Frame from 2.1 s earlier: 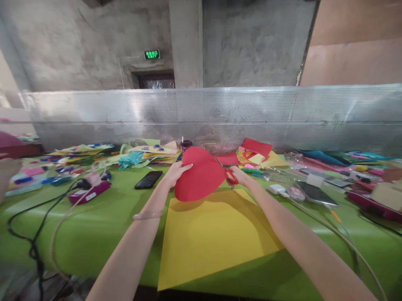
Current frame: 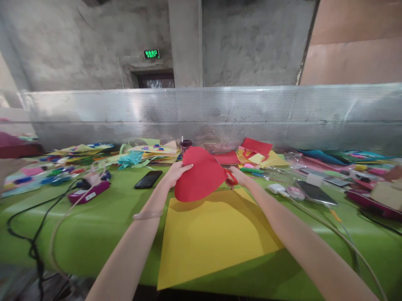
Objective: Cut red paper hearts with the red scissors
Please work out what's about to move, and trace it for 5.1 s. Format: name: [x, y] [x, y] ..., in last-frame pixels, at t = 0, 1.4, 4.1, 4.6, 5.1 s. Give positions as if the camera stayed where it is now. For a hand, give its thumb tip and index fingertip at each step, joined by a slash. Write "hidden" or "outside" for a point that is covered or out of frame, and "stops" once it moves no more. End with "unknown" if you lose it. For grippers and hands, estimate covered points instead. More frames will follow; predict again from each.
red paper heart: [199, 175] [200, 173] [208, 162] [206, 161] [210, 164]
red-handled scissors: [229, 174] [229, 172] [239, 164] [235, 166] hidden
left hand: [194, 165]/[195, 165] [194, 164]/[195, 164] [188, 159]/[187, 157] [188, 158]/[187, 157] [189, 159]/[189, 159]
right hand: [222, 177]/[226, 182] [221, 174]/[226, 179] [236, 158]/[233, 164] [229, 160]/[228, 167] unknown

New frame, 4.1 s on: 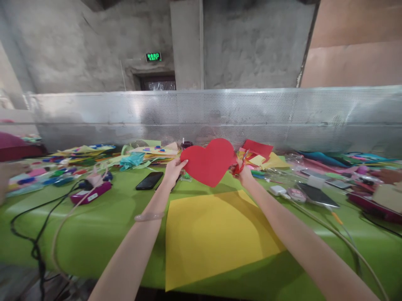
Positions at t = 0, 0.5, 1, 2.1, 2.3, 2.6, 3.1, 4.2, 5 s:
red-handled scissors: [240, 166] [236, 167] hidden [250, 160] [250, 162] [252, 163] [250, 164] [250, 165] [235, 168]

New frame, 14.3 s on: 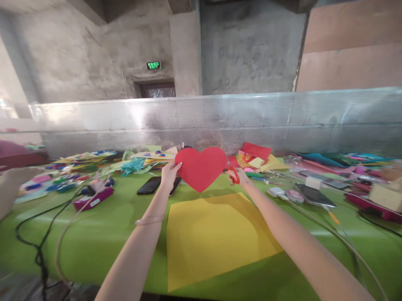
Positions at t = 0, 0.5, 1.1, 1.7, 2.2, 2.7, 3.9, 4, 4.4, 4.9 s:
red-handled scissors: [233, 173] [233, 173] [233, 173] [233, 174] [233, 174] [235, 170] [237, 165] [237, 165] [234, 170] [237, 171]
left hand: [183, 162]/[182, 162] [183, 162]/[182, 163] [183, 162]/[181, 162] [183, 162]/[182, 162] [183, 162]/[181, 162] [184, 163]/[183, 163] [191, 167]/[190, 167] [192, 169]/[190, 168] [184, 163]/[182, 163] [185, 163]/[183, 162]
right hand: [224, 172]/[231, 177] [225, 172]/[231, 177] [226, 172]/[232, 177] [226, 172]/[232, 177] [226, 172]/[232, 177] [227, 167]/[232, 174] [226, 165]/[230, 168] [226, 165]/[230, 167] [225, 170]/[229, 173] [231, 175]/[236, 178]

